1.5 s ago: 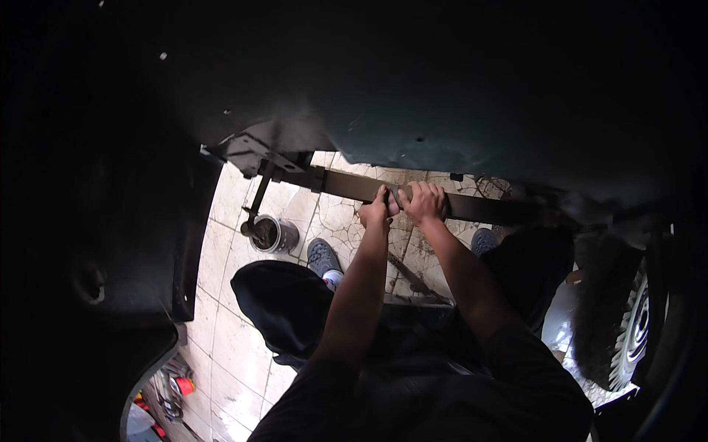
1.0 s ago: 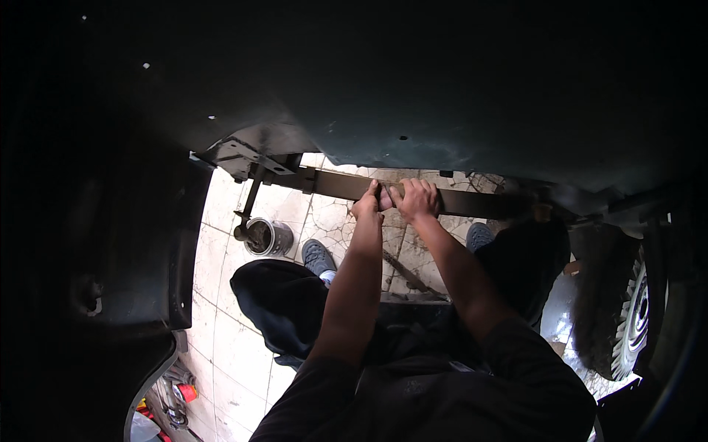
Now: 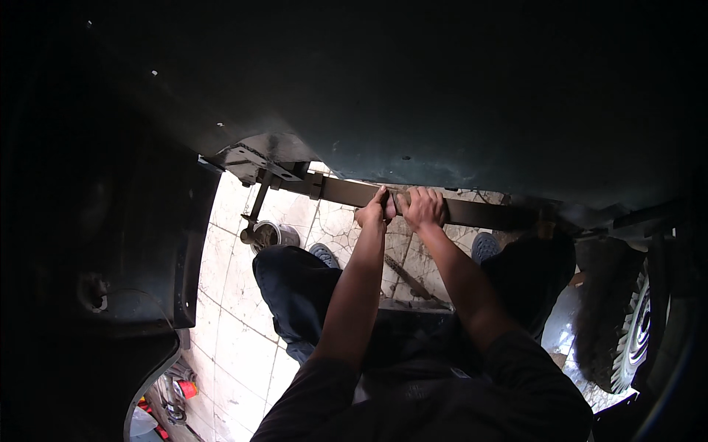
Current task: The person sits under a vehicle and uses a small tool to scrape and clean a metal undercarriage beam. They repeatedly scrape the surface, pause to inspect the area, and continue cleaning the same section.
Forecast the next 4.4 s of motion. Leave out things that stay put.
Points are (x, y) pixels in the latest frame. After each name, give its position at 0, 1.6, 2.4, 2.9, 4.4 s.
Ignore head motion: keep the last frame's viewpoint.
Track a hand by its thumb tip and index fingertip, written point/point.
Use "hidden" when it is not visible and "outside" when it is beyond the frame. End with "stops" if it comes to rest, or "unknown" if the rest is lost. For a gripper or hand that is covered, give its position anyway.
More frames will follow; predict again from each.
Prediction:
small piece of sandpaper: (391, 207) (400, 215) (479, 220) (585, 228) (572, 238)
left hand: (384, 188)/(379, 199) (393, 200)/(390, 220) (428, 249)/(435, 250) (544, 231)/(537, 228) (543, 235)/(556, 230)
right hand: (399, 196)/(411, 192) (403, 198)/(414, 192) (433, 264)/(445, 239) (586, 245)/(588, 222) (582, 250)/(573, 233)

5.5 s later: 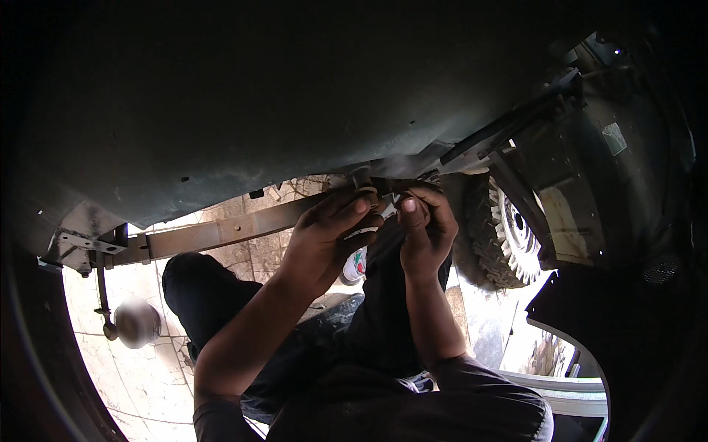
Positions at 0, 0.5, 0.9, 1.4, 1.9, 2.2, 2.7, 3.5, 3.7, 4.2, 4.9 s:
small piece of sandpaper: (398, 192) (370, 192) hidden hidden hidden hidden hidden hidden hidden hidden hidden
right hand: (403, 201)/(403, 187) (370, 211)/(377, 192) (371, 207)/(378, 198) (379, 212)/(386, 192) (379, 213)/(380, 194) (380, 213)/(381, 195) (383, 215)/(381, 197) (383, 219)/(379, 196) (384, 217)/(376, 193) stops

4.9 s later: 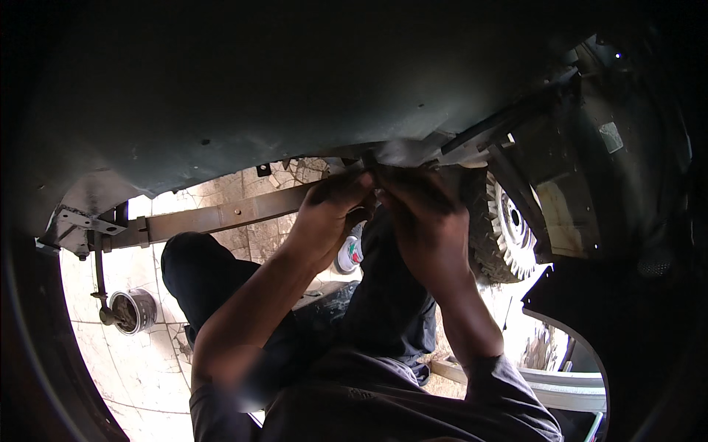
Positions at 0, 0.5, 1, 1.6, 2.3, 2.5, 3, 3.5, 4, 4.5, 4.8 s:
small piece of sandpaper: hidden hidden hidden (401, 190) (420, 191) (435, 179) (411, 165) (409, 158) stops
right hand: (391, 194)/(384, 173) (390, 192)/(386, 171) (393, 193)/(386, 172) (410, 208)/(409, 184) (410, 203)/(423, 176) (417, 188)/(424, 171) (387, 175)/(392, 172) (391, 167)/(398, 166) stops

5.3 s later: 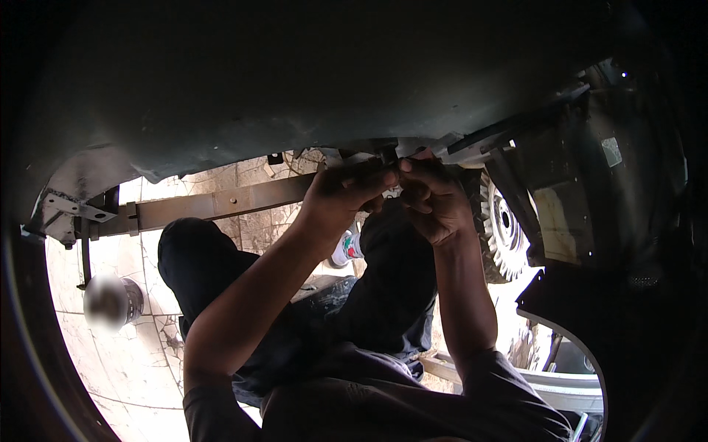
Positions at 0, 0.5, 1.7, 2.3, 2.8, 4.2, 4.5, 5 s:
small piece of sandpaper: (421, 155) (419, 155) (427, 181) (378, 208) (366, 205) (378, 204) (379, 205) (371, 207)
left hand: (392, 180)/(394, 183) (389, 176)/(388, 186) (388, 180)/(384, 190) (376, 223)/(364, 219) (372, 215)/(360, 209) (369, 210)/(361, 195) (371, 213)/(359, 205) (366, 210)/(356, 207)
right hand: (408, 167)/(412, 163) (405, 166)/(411, 164) (416, 188)/(408, 181) (382, 214)/(372, 212) (375, 225)/(361, 207) (379, 216)/(383, 205) (381, 214)/(391, 210) (374, 218)/(379, 210)

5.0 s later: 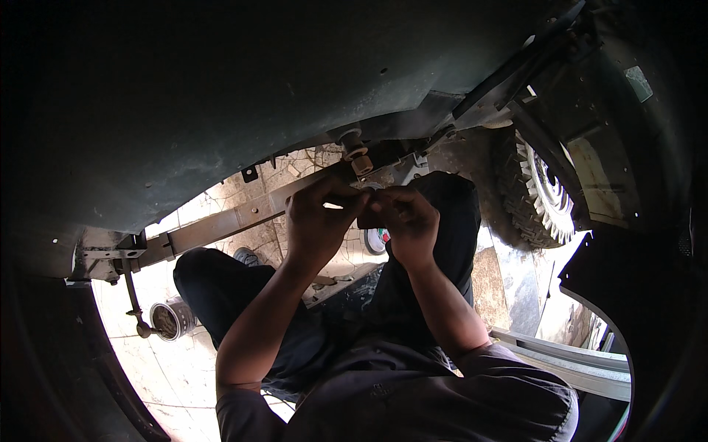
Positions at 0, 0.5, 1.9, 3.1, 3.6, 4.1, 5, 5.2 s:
small piece of sandpaper: (372, 193) (372, 193) (391, 187) (398, 162) (387, 158) (384, 161) hidden hidden
left hand: (366, 197)/(356, 196) (367, 202)/(364, 188) (379, 201)/(369, 171) (359, 156)/(377, 179) stops
right hand: (377, 204)/(381, 195) (377, 205)/(377, 190) (394, 195)/(394, 180) (399, 171)/(398, 157) (392, 165)/(389, 153) (389, 172)/(390, 156) (389, 168)/(386, 152) (389, 169)/(386, 150)

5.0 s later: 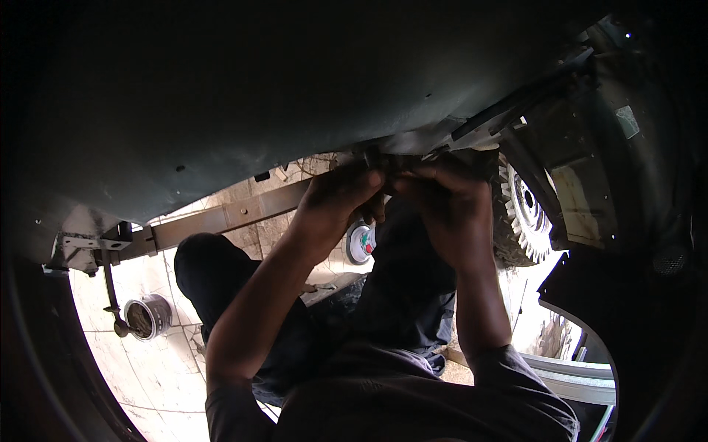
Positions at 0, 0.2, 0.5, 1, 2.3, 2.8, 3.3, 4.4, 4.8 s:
left hand: (373, 172)/(388, 189) (373, 170)/(387, 188) (371, 171)/(387, 189) (374, 171)/(389, 184) (375, 169)/(392, 179) (377, 168)/(390, 179) (377, 169)/(395, 177) (377, 170)/(397, 171) (374, 171)/(394, 171)
right hand: (401, 182)/(401, 166) (402, 183)/(401, 165) (402, 181)/(400, 165) (404, 181)/(402, 165) (405, 182)/(402, 166) (406, 185)/(405, 171) (408, 184)/(405, 168) (422, 191)/(422, 180) (429, 194)/(428, 183)

